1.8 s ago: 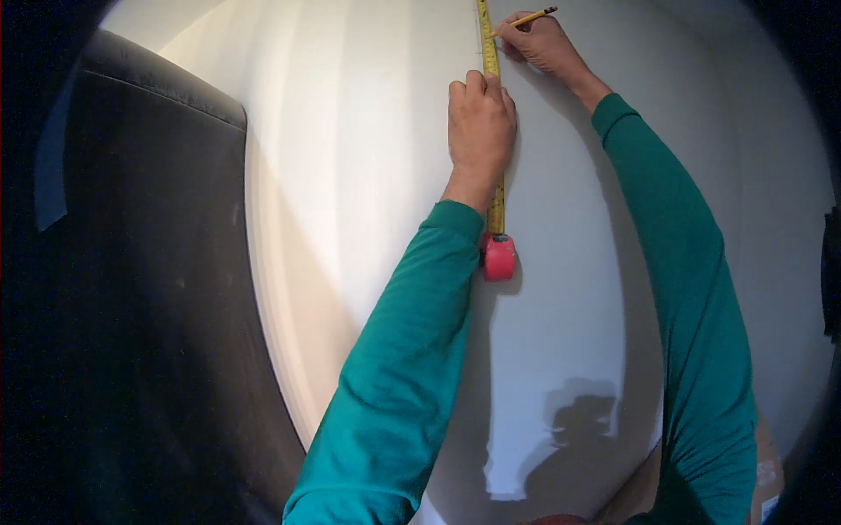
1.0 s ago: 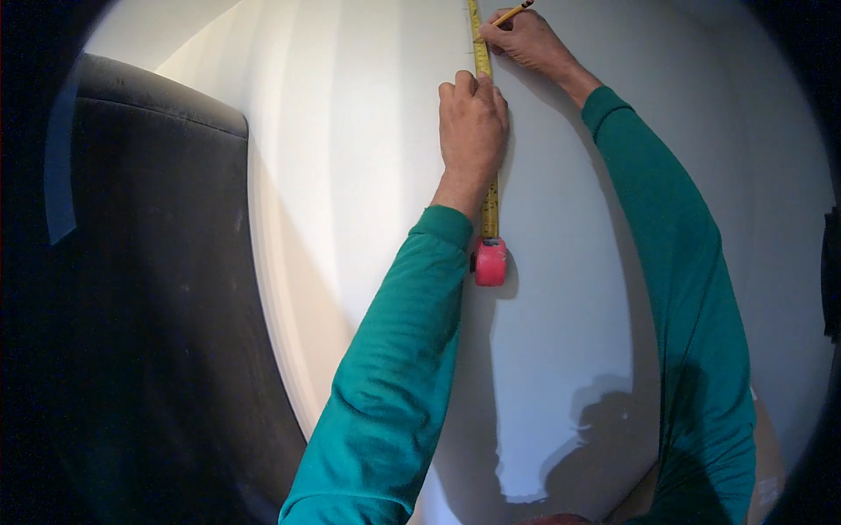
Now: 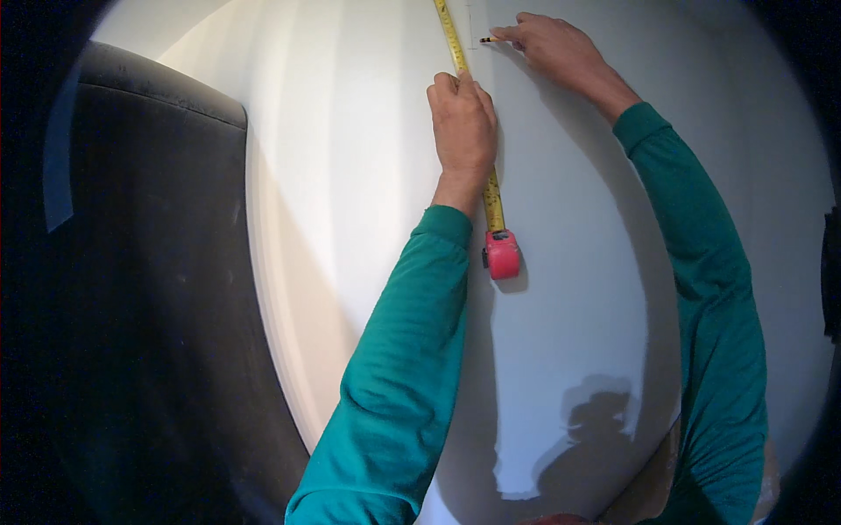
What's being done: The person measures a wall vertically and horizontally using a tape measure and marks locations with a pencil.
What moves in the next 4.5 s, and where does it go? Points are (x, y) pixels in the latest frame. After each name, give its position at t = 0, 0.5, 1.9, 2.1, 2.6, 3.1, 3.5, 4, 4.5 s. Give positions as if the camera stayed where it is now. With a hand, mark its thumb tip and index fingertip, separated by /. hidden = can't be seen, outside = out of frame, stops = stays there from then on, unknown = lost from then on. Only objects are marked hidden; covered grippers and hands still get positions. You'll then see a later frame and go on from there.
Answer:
red tape measure with yellow blade: (502, 255) (506, 255) (503, 258) (492, 259) (498, 258) (495, 260) (485, 261) stops
yellow pencil: (498, 38) (489, 33) (510, 24) (494, 23) (502, 14) stops
left hand: (480, 87)/(467, 73) (482, 88)/(468, 73) (499, 86)/(492, 76) (491, 84)/(483, 75) (493, 87)/(484, 71) stops
right hand: (524, 38)/(503, 30) (497, 36)/(510, 35) (490, 48)/(501, 45) (478, 46)/(487, 41) (482, 38)/(490, 43) (483, 43)/(490, 47) stops

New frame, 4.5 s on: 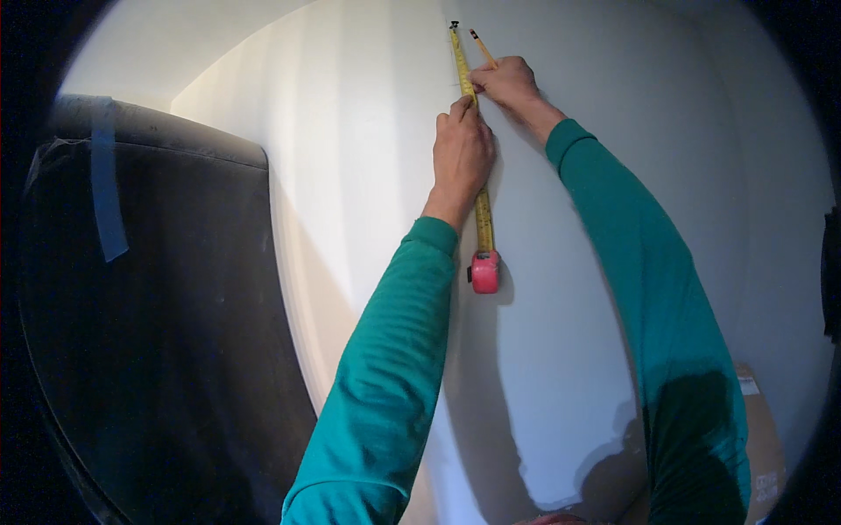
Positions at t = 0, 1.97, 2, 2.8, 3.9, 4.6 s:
right hand: (469, 79)/(476, 79) (470, 75)/(476, 77) (469, 75)/(475, 76) (466, 53)/(468, 58) stops

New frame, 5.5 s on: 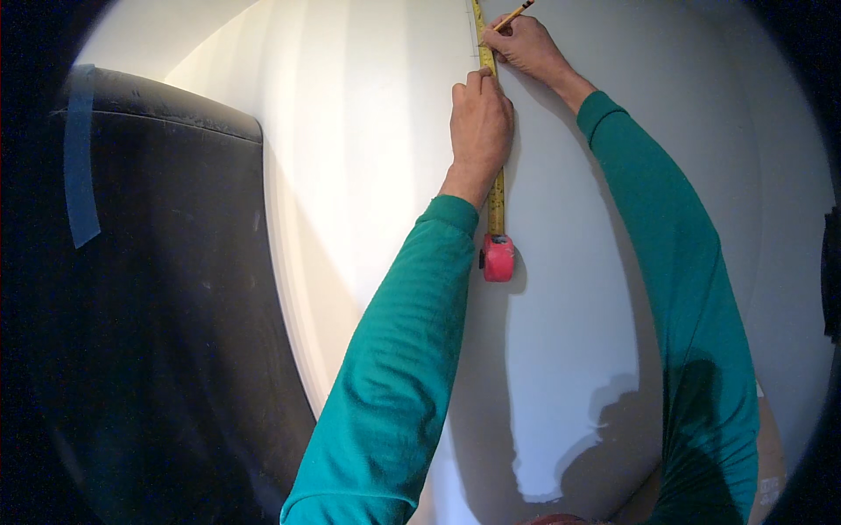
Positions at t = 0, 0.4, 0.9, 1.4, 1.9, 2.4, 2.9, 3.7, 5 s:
red tape measure with yellow blade: (497, 259) (497, 259) (492, 259) (495, 259) (487, 260) (597, 375) (644, 368) (721, 159) (713, 165)
yellow pencil: (510, 17) (507, 18) (496, 18) (499, 19) (653, 144) (626, 363) (675, 349) (727, 125) (716, 129)
left hand: (502, 96)/(493, 75) (501, 96)/(491, 74) (492, 95)/(484, 77) (497, 94)/(491, 77) (488, 93)/(482, 76) (654, 231)/(653, 203) (685, 207)/(677, 199) (713, 105)/(719, 89) (714, 124)/(723, 108)
right hand: (482, 32)/(487, 35) (479, 32)/(486, 40) (475, 34)/(482, 42) (484, 33)/(494, 42) (615, 107)/(593, 104) (617, 344)/(625, 328) (668, 321)/(662, 324) (725, 123)/(725, 123) (716, 127)/(724, 126)

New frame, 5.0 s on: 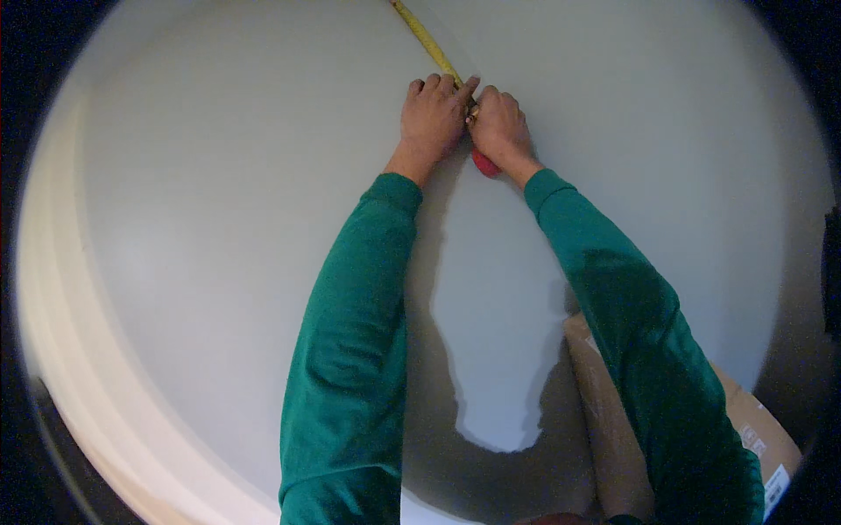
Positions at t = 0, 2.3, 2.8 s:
red tape measure with yellow blade: (485, 161) (752, 182) hidden
left hand: (467, 109)/(474, 81) (452, 438)/(477, 306) unknown
right hand: (471, 111)/(483, 101) (809, 225)/(811, 206) unknown

